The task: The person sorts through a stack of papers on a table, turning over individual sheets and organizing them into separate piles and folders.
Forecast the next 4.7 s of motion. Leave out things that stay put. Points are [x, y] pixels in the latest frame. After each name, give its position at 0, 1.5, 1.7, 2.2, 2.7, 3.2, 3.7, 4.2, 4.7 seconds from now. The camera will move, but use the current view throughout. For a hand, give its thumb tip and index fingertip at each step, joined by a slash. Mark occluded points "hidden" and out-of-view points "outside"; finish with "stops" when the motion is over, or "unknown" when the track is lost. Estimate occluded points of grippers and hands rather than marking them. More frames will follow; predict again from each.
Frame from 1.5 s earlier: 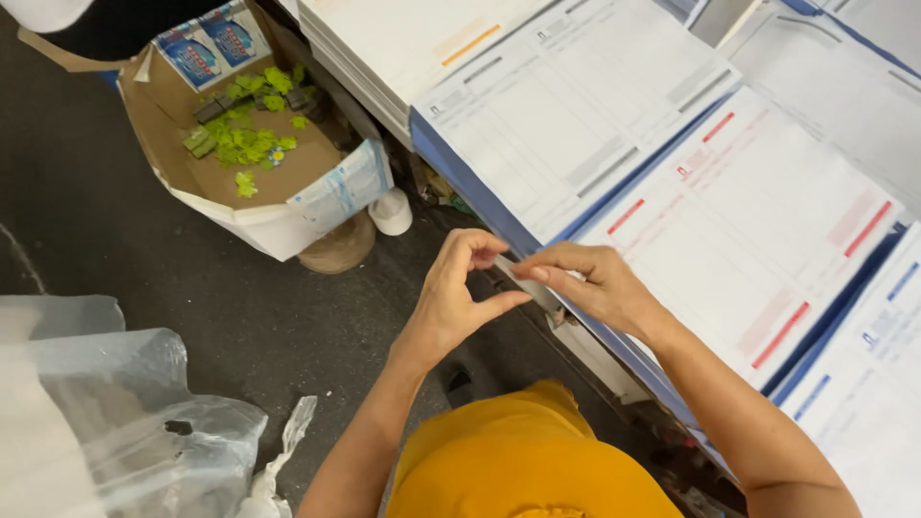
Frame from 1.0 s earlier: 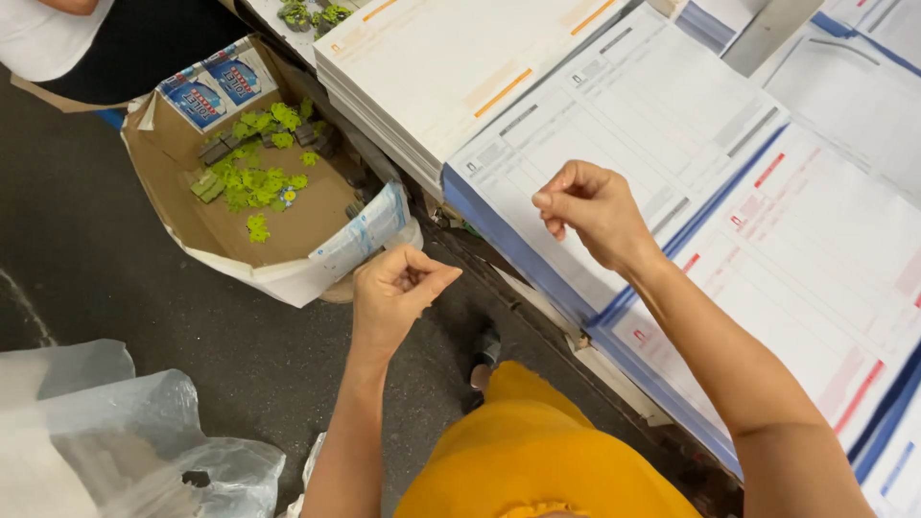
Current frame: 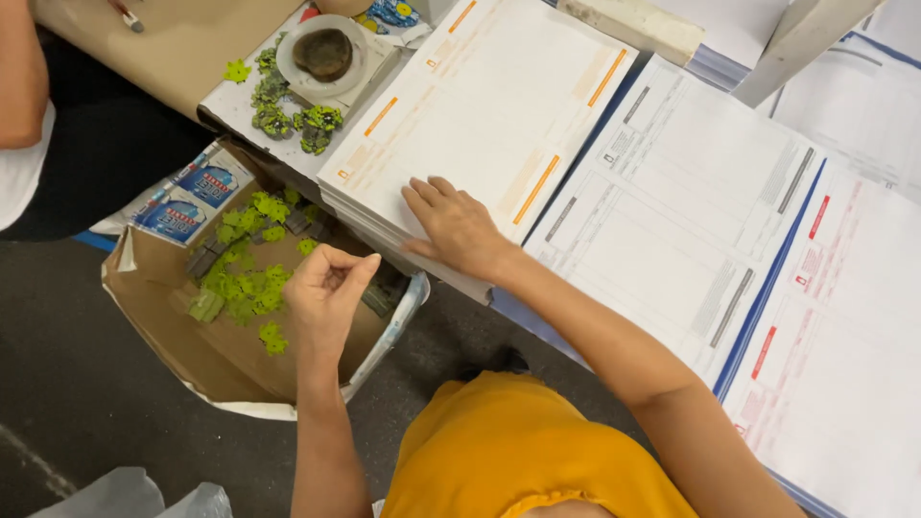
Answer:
set of printed forms with orange-marked top sheet: [482, 115] [666, 213] [709, 251] [707, 223] [692, 237] outside [899, 337] [897, 334] [873, 322]
set of printed forms with orange-marked top sheet: hidden [460, 128] [423, 88] [483, 126] [598, 136] [668, 219] [646, 206] [648, 198] [708, 174]
left hand: [371, 260]/[362, 270] [381, 200]/[381, 187] [361, 148]/[358, 125] [435, 184]/[438, 137] [551, 237]/[581, 225] [627, 379]/[639, 360] [589, 336]/[580, 330] [600, 245]/[575, 173] [653, 294]/[698, 282]
right hand: [405, 244]/[404, 194] [580, 359]/[601, 323] [592, 361]/[605, 338] [621, 343]/[623, 335] [710, 292]/[711, 302] outside [822, 504]/[829, 470] [867, 489]/[861, 476] outside

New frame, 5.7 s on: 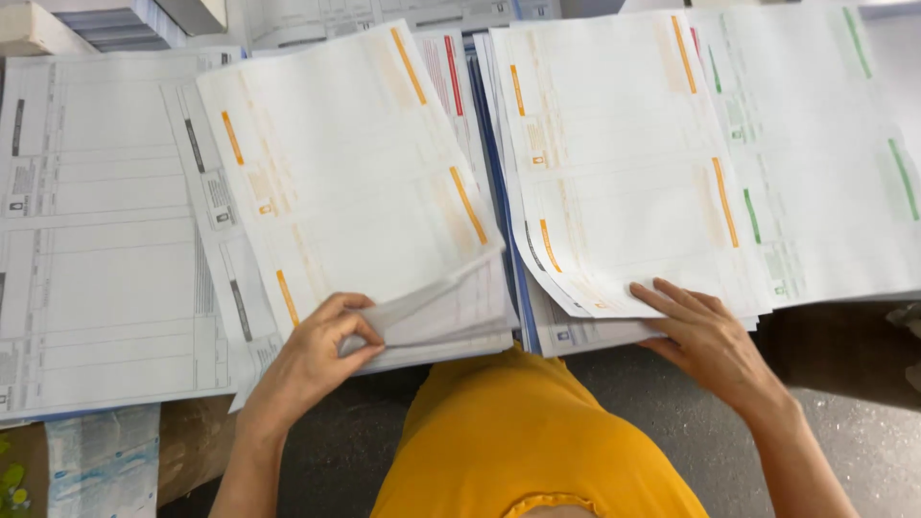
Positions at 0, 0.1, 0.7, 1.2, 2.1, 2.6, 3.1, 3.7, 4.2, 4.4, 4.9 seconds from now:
set of printed forms with orange-marked top sheet: [622, 161] [620, 163] [600, 171] [572, 197] [837, 114] [846, 127] [836, 128] [887, 89] [843, 75] [882, 76] [855, 86]
set of printed forms with orange-marked top sheet: [353, 180] [345, 183] [222, 178] [254, 210] [601, 166] [569, 136] [689, 126] [754, 235] [701, 195] [707, 124] [742, 119]
left hand: [377, 353]/[374, 350] [373, 349]/[362, 345] [240, 316]/[225, 324] [316, 315]/[342, 282] [630, 326]/[631, 313] [553, 266]/[532, 233] [742, 247]/[797, 205] [861, 275]/[873, 257] [787, 245]/[774, 248] [874, 180]/[874, 182] [662, 96]/[579, 42]
right hand: [645, 345]/[637, 321] [650, 342]/[640, 323] [672, 280]/[672, 283] [607, 272]/[590, 245] [858, 256]/[865, 248] [862, 288]/[856, 275] outside/[916, 204] [913, 196]/[893, 190] [920, 175]/[865, 178] [910, 217]/[901, 179] unknown

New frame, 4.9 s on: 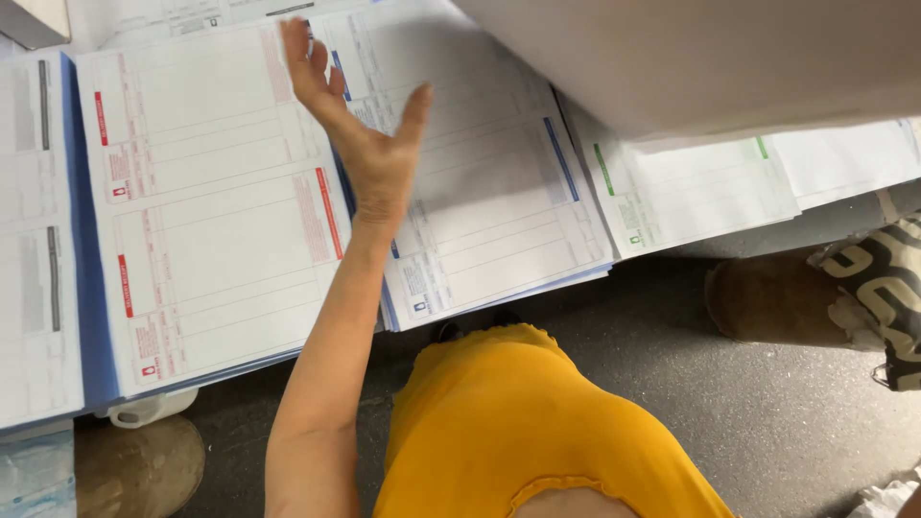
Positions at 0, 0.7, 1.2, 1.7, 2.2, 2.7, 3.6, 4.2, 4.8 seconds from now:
set of printed forms with orange-marked top sheet: [631, 63] [566, 84] [545, 73] [654, 5] [692, 49] [804, 84] hidden hidden hidden
set of printed forms with orange-marked top sheet: [539, 107] [566, 91] [545, 80] [654, 5] [692, 49] [804, 84] hidden hidden hidden
left hand: [438, 92]/[315, 48] [321, 72]/[300, 15] [345, 66]/[321, 20] [399, 48]/[388, 12] [525, 117]/[506, 67] [584, 196]/[584, 149] [250, 401]/[249, 420] outside/[96, 508] outside

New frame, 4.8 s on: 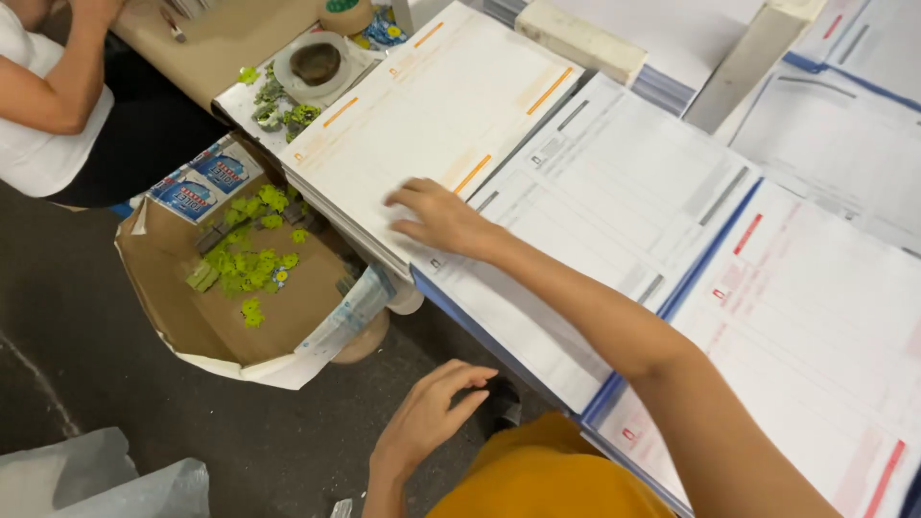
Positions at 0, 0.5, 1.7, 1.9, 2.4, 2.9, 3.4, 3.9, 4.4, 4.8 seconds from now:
set of printed forms with orange-marked top sheet: [432, 118] [432, 115] [549, 209] [547, 215] [551, 213] [718, 240] [865, 362] [852, 374] [835, 373] outside
set of printed forms with orange-marked top sheet: hidden hidden [399, 128] [391, 136] [359, 98] [450, 151] [553, 197] [533, 206] [603, 214] [740, 312]
left hand: [484, 394]/[491, 374] [424, 337]/[434, 318] [323, 187]/[322, 180] [315, 180]/[315, 179] [299, 145]/[294, 131] [439, 263]/[471, 257] [493, 309]/[501, 304] [449, 263]/[445, 255] [600, 342]/[631, 328] [744, 502]/[753, 480]
right hand: [395, 231]/[391, 204] [360, 179]/[359, 180] [481, 336]/[495, 315] [488, 334]/[494, 315] [508, 320]/[521, 323] [680, 295]/[667, 260] [693, 490]/[717, 490] [736, 513]/[742, 505] [820, 500]/[833, 477] outside

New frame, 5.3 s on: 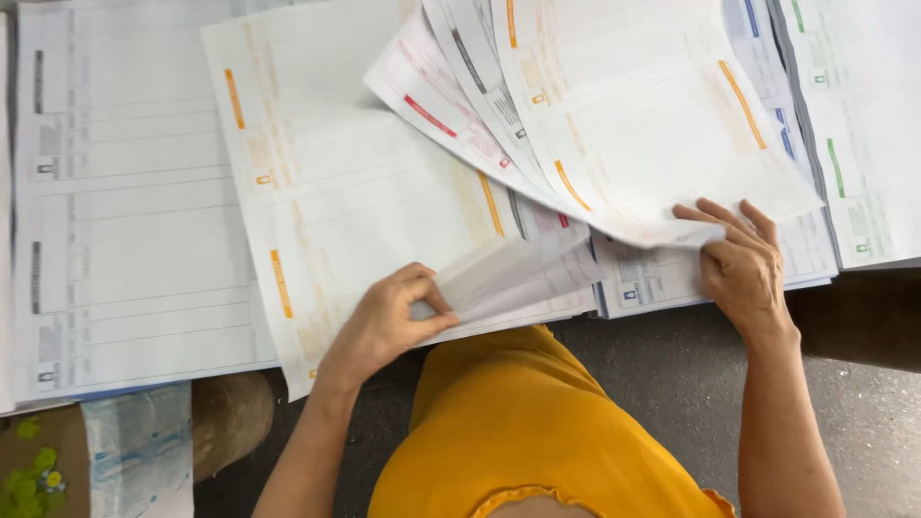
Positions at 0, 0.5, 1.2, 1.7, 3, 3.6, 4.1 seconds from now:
set of printed forms with orange-marked top sheet: [633, 108] [711, 121] [726, 115] outside [918, 94] outside outside
set of printed forms with orange-marked top sheet: [367, 201] [351, 148] [506, 102] [666, 159] [726, 101] [862, 122] [846, 145]
left hand: [454, 320]/[441, 312] [327, 242]/[310, 225] [531, 205]/[518, 161] [751, 292]/[756, 268] [704, 233]/[689, 182] [914, 240]/outside outside/[914, 225]
right hand: [710, 234]/[691, 249] [716, 259]/[703, 255] [731, 250]/[739, 243] outside outside/[916, 220] outside outside

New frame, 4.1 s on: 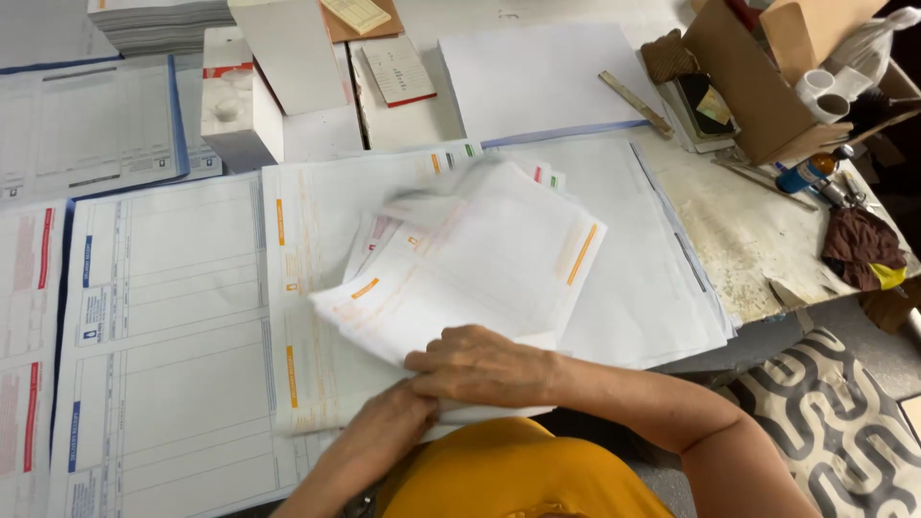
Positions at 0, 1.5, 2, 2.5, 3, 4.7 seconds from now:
set of printed forms with orange-marked top sheet: [475, 266] [377, 191] [240, 296] [210, 290] [277, 292] hidden
set of printed forms with orange-marked top sheet: [324, 338] [377, 191] [240, 296] [210, 290] [277, 292] hidden
left hand: [424, 417]/[423, 415] [156, 257]/[154, 216] [76, 339]/[29, 263] [42, 373]/outside [24, 362]/outside [141, 435]/[137, 421]
right hand: [436, 391]/[427, 388] [557, 221]/[589, 167] unknown

